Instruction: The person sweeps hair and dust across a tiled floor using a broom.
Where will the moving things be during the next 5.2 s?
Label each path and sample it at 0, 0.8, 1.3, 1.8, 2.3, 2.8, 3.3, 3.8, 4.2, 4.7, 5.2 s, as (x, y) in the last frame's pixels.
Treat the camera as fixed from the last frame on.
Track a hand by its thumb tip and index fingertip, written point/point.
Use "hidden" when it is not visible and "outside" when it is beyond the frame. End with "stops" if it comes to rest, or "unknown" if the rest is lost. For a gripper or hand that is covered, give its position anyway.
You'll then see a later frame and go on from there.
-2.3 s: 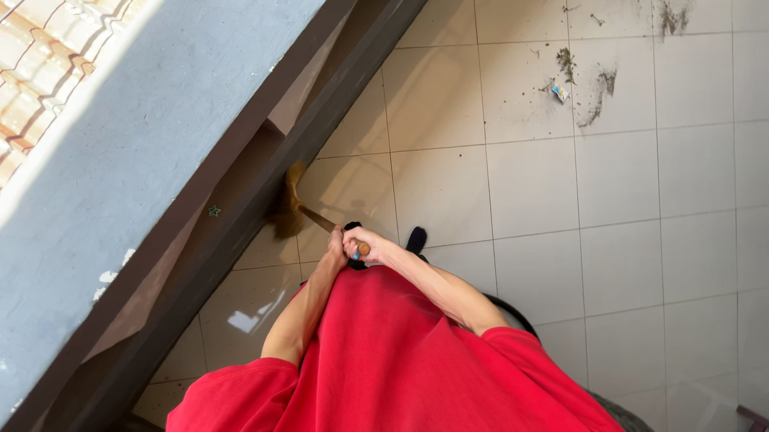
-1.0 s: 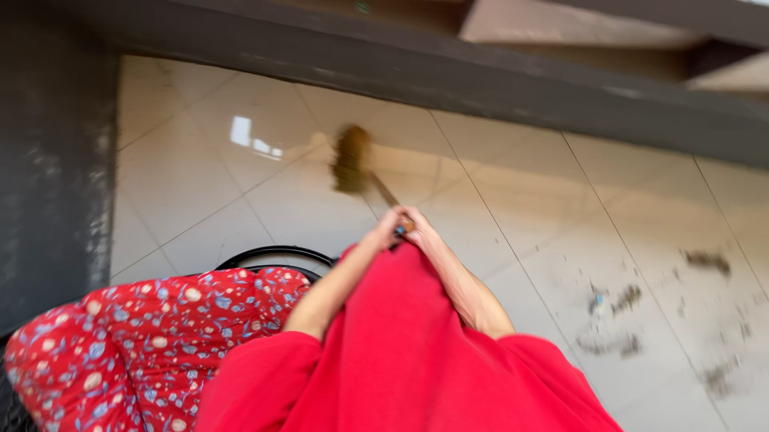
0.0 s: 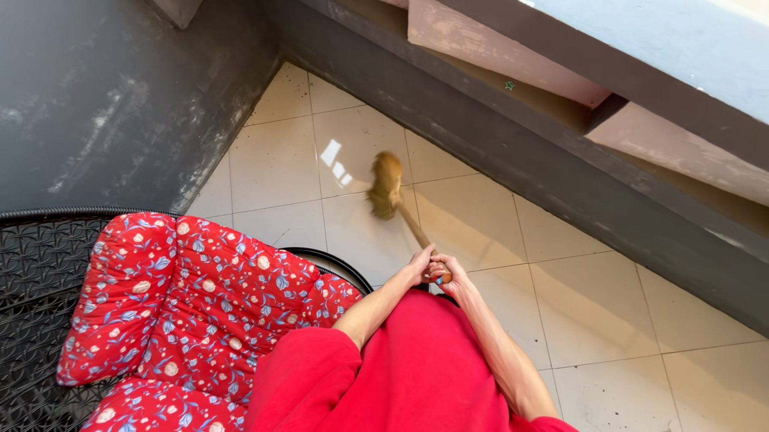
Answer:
straw broom with wooden handle: (394, 199) (495, 253) (500, 299) (610, 408) (542, 352) (643, 431) (519, 353) outside outside outside outside
left hand: (434, 239)/(440, 255) (473, 270)/(470, 287) (509, 344)/(507, 353) (561, 407)/(558, 417) (552, 400)/(550, 414) (576, 405)/(571, 418) (541, 388)/(544, 406) outside outside outside outside
right hand: (431, 253)/(434, 257) (464, 280)/(464, 281) (498, 338)/(499, 340) (560, 421)/(560, 421) (545, 406)/(547, 410) (569, 410)/(567, 411) (536, 396)/(538, 401) outside outside outside outside

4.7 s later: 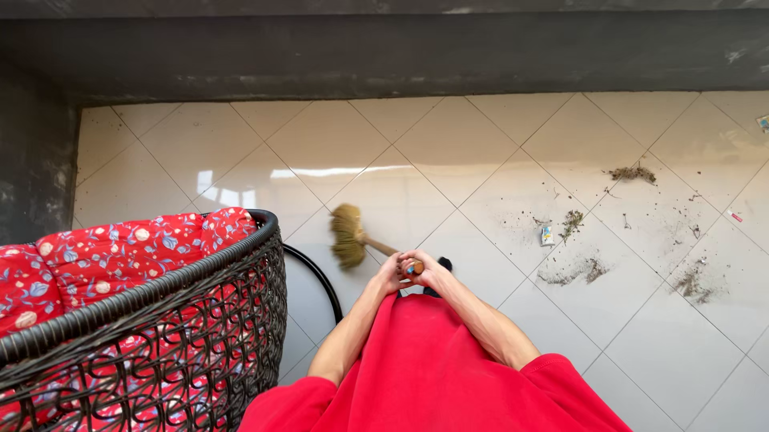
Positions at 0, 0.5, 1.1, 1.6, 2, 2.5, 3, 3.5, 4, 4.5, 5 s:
straw broom with wooden handle: (362, 238) (485, 232) (359, 249) (501, 245) (453, 216) (492, 250) (553, 254) (418, 295) (518, 290) (397, 347) (476, 320)
left hand: (403, 247)/(416, 257) (440, 250)/(446, 264) (405, 261)/(411, 270) (466, 275)/(471, 285) (457, 256)/(453, 269) (503, 274)/(508, 288) (534, 287)/(533, 303) (468, 321)/(473, 331) (484, 344)/(488, 348) (435, 366)/(442, 378) (477, 369)/(484, 378)
right hand: (398, 253)/(402, 255) (441, 261)/(440, 261) (410, 269)/(413, 274) (463, 277)/(458, 279) (448, 267)/(449, 270) (499, 277)/(498, 280) (514, 302)/(514, 305) (472, 332)/(479, 335) (493, 343)/(496, 345) (441, 394)/(446, 393) (478, 363)/(479, 366)

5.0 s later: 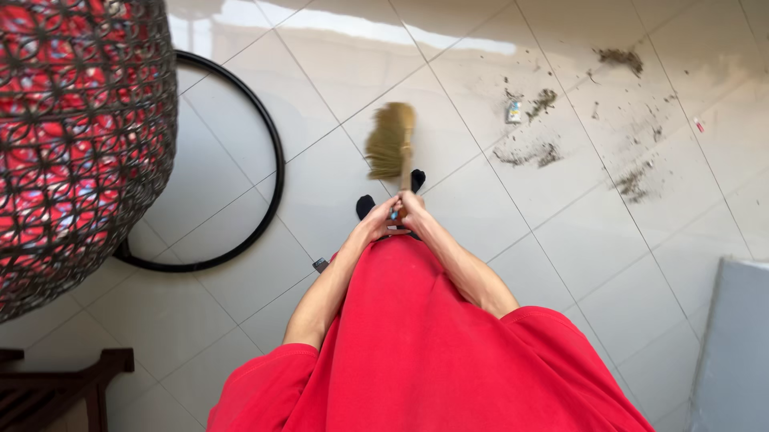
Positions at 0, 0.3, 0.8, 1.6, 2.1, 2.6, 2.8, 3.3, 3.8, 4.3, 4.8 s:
straw broom with wooden handle: (404, 146) (447, 148) (358, 167) (563, 165) (480, 192) (623, 186) (645, 197) (616, 250) (617, 288) (681, 136) (660, 207)
left hand: (394, 194)/(399, 205) (405, 186)/(413, 202) (407, 198)/(415, 214) (524, 215)/(524, 230) (509, 220)/(516, 234) (568, 224)/(559, 233) (590, 234)/(576, 244) (578, 255)/(565, 252) (589, 262)/(585, 259) (633, 181)/(624, 168) (630, 190)/(619, 199)
right hand: (398, 193)/(398, 195) (405, 197)/(406, 199) (411, 216)/(418, 218) (528, 234)/(522, 231) (513, 240)/(519, 242) (571, 234)/(568, 236) (579, 246)/(572, 249) (607, 264)/(578, 261) (595, 254)/(588, 254) (640, 161)/(631, 162) (629, 184)/(615, 176)

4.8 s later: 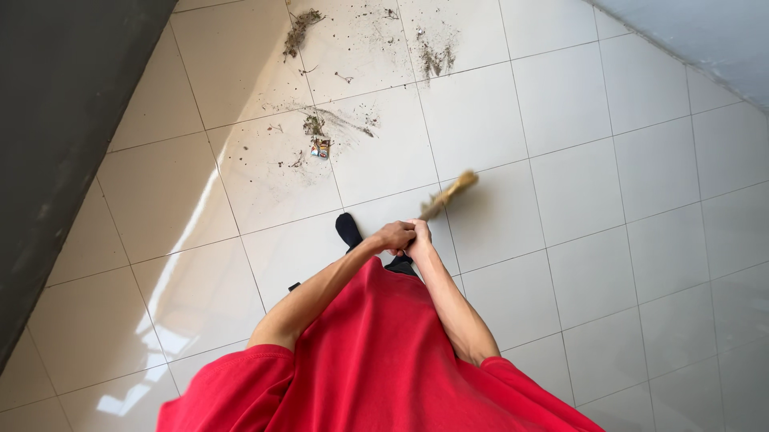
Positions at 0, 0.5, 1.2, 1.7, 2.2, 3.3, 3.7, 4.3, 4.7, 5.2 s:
straw broom with wooden handle: (440, 199) (362, 138) (534, 211) (488, 80) (569, 157) (372, 231) (418, 193) (377, 259) (362, 341) (369, 212)
left hand: (410, 233)/(416, 235) (396, 216)/(390, 210) (494, 210)/(480, 202) (494, 169)/(476, 155) (514, 170)/(504, 166) (418, 208)/(422, 212) (452, 205)/(458, 205) (407, 247)/(425, 251) (392, 298)/(403, 293) (383, 263)/(394, 254)
right hand: (406, 216)/(394, 226) (380, 202)/(379, 211) (485, 203)/(483, 200) (481, 143)/(480, 144) (513, 167)/(517, 170) (446, 222)/(441, 221) (451, 212)/(450, 210) (429, 277)/(432, 277) (403, 309)/(404, 307) (389, 263)/(390, 264)

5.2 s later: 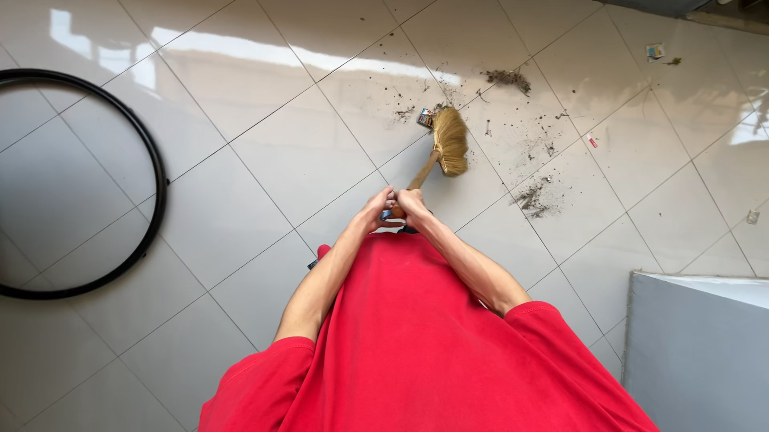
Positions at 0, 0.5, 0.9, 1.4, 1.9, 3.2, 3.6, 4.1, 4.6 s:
straw broom with wooden handle: (436, 154) (330, 142) (420, 103) (518, 63) (444, 78) (531, 80) (519, 50) (342, 28) (424, 22)
left hand: (390, 188)/(401, 196) (358, 165)/(369, 178) (436, 133)/(443, 146) (477, 107)/(477, 121) (471, 116)/(475, 130) (498, 110)/(500, 128) (490, 78)/(497, 96) (388, 58)/(396, 72) (390, 50)/(398, 68)
right hand: (394, 192)/(391, 195) (369, 177)/(370, 179) (433, 139)/(432, 143) (476, 113)/(482, 113) (470, 121)/(471, 123) (495, 120)/(493, 125) (473, 93)/(472, 94) (390, 72)/(394, 73) (389, 53)/(388, 61)

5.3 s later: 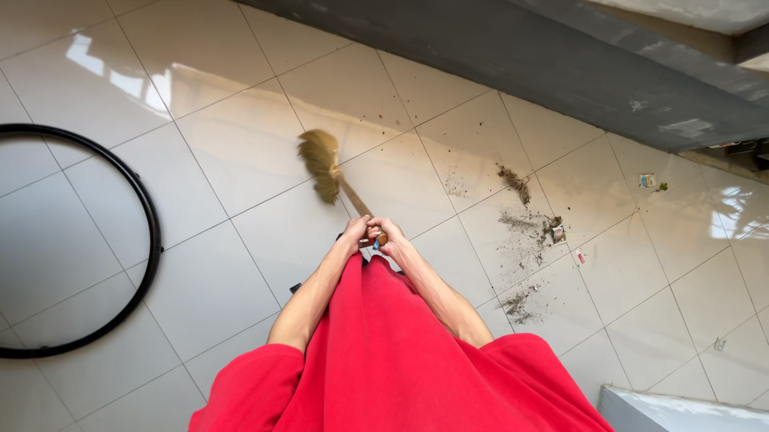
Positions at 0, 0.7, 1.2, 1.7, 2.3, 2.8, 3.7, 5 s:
straw broom with wooden handle: (335, 175) (390, 181) (239, 159) (400, 99) (275, 67) (231, 22) outside outside
left hand: (370, 212)/(377, 219) (368, 206)/(376, 212) (294, 174)/(299, 179) (374, 123)/(382, 131) (306, 105)/(307, 123) (268, 63)/(281, 75) (317, 43)/(319, 59) (364, 22)/(366, 40)
right hand: (366, 219)/(371, 220) (366, 226)/(368, 224) (304, 186)/(307, 185) (373, 128)/(372, 130) (299, 127)/(302, 127) (265, 72)/(261, 77) (310, 53)/(314, 51) (361, 29)/(366, 33)

